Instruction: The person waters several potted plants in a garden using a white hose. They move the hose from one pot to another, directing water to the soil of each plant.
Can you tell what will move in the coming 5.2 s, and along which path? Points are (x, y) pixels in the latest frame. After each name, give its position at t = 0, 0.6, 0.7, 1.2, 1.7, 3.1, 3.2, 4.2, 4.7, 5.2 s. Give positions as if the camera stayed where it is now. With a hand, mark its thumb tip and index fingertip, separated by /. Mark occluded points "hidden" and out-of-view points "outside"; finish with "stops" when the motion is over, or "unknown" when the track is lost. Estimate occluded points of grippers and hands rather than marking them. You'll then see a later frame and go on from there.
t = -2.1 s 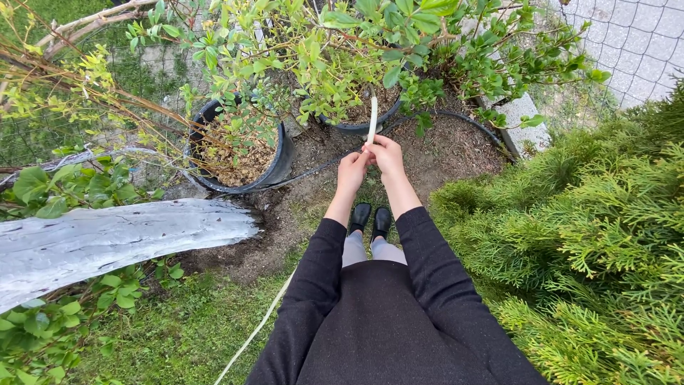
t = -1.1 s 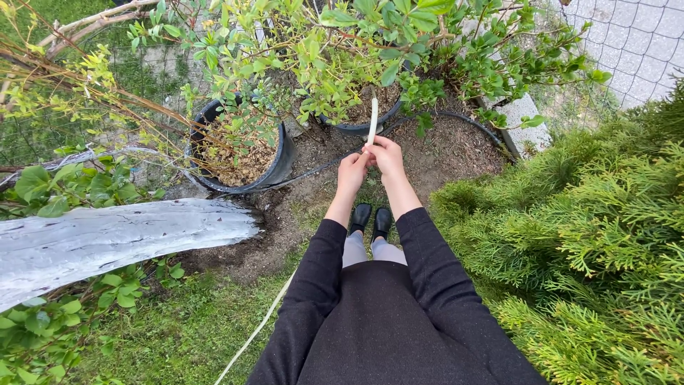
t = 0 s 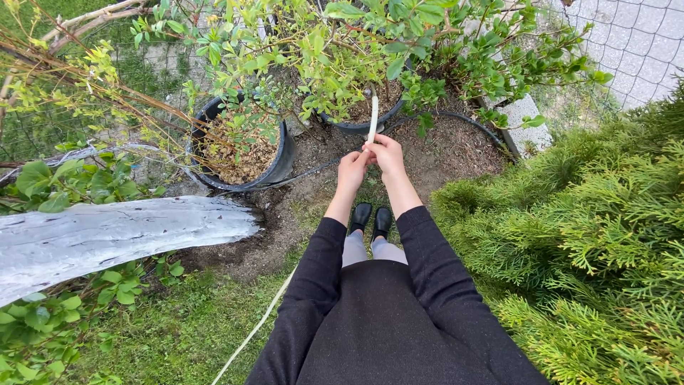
white garden hose: (374, 121) (374, 121) (374, 121) (374, 122) (374, 123) (351, 132) (348, 133) (340, 137) stops
left hand: (366, 150)/(370, 163) (367, 151)/(370, 163) (367, 151)/(369, 164) (366, 151)/(369, 164) (367, 151)/(369, 165) (347, 161)/(352, 171) (344, 162)/(350, 170) (338, 165)/(344, 175) stops
right hand: (369, 144)/(366, 137) (369, 145)/(366, 138) (369, 145)/(367, 137) (369, 145)/(367, 138) (368, 146)/(366, 140) (348, 154)/(345, 149) (345, 155)/(343, 149) (337, 159)/(336, 153) stops

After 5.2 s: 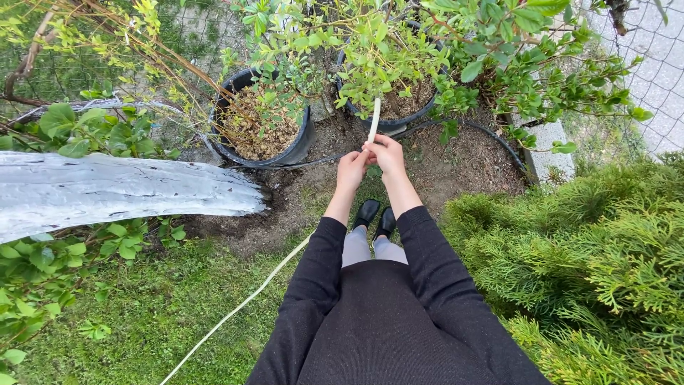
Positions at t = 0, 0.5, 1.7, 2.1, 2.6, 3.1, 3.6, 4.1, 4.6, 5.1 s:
white garden hose: (375, 121) (374, 120) (376, 121) (378, 122) (385, 125) (400, 124) (413, 115) (420, 112) (426, 107) (452, 101)
left hand: (366, 149)/(369, 162) (366, 149)/(370, 160) (366, 148)/(370, 162) (368, 149)/(371, 162) (374, 150)/(376, 164) (387, 148)/(387, 162) (397, 141)/(396, 156) (404, 138)/(403, 151) (408, 133)/(406, 148) (428, 126)/(422, 135)
right hand: (368, 143)/(367, 137) (367, 143)/(368, 137) (368, 144)/(367, 137) (369, 144)/(369, 138) (376, 144)/(374, 140) (389, 142)/(387, 140) (401, 136)/(398, 132) (407, 133)/(404, 127) (411, 128)/(409, 123) (430, 119)/(428, 114)

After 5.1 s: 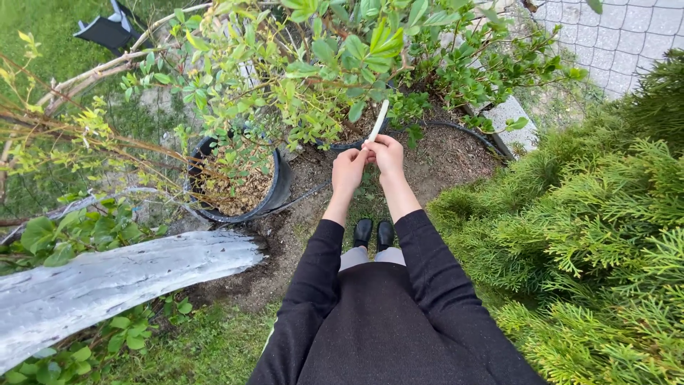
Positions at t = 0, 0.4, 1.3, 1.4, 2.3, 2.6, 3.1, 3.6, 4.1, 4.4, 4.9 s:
white garden hose: (379, 121) (415, 89) outside outside outside outside outside outside outside stops
left hand: (365, 149)/(366, 158) (396, 117)/(392, 128) outside outside outside outside outside outside/(471, 13) (471, 7)/(464, 28) (470, 6)/(466, 26) (468, 12)/(463, 31)
right hand: (368, 142)/(366, 138) (398, 111)/(397, 106) outside outside outside outside outside outside (474, 6)/(469, 4) (472, 8)/(468, 5) (470, 10)/(466, 7)

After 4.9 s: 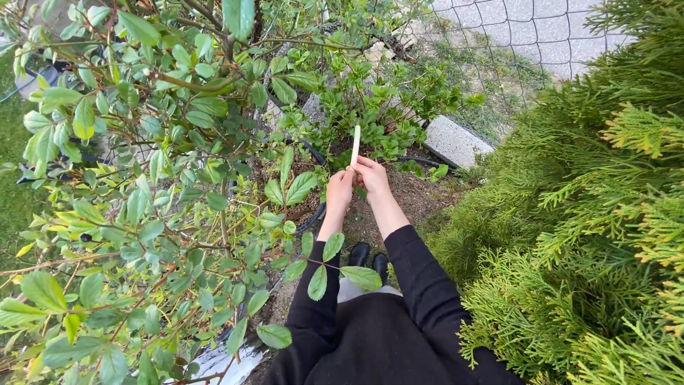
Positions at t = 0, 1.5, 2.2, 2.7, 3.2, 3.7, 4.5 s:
left hand: (351, 169)/(354, 182) (353, 168)/(357, 176) (355, 161)/(360, 170) (358, 163)/(364, 169) (356, 163)/(364, 171) (354, 165)/(362, 174) (352, 167)/(358, 178)

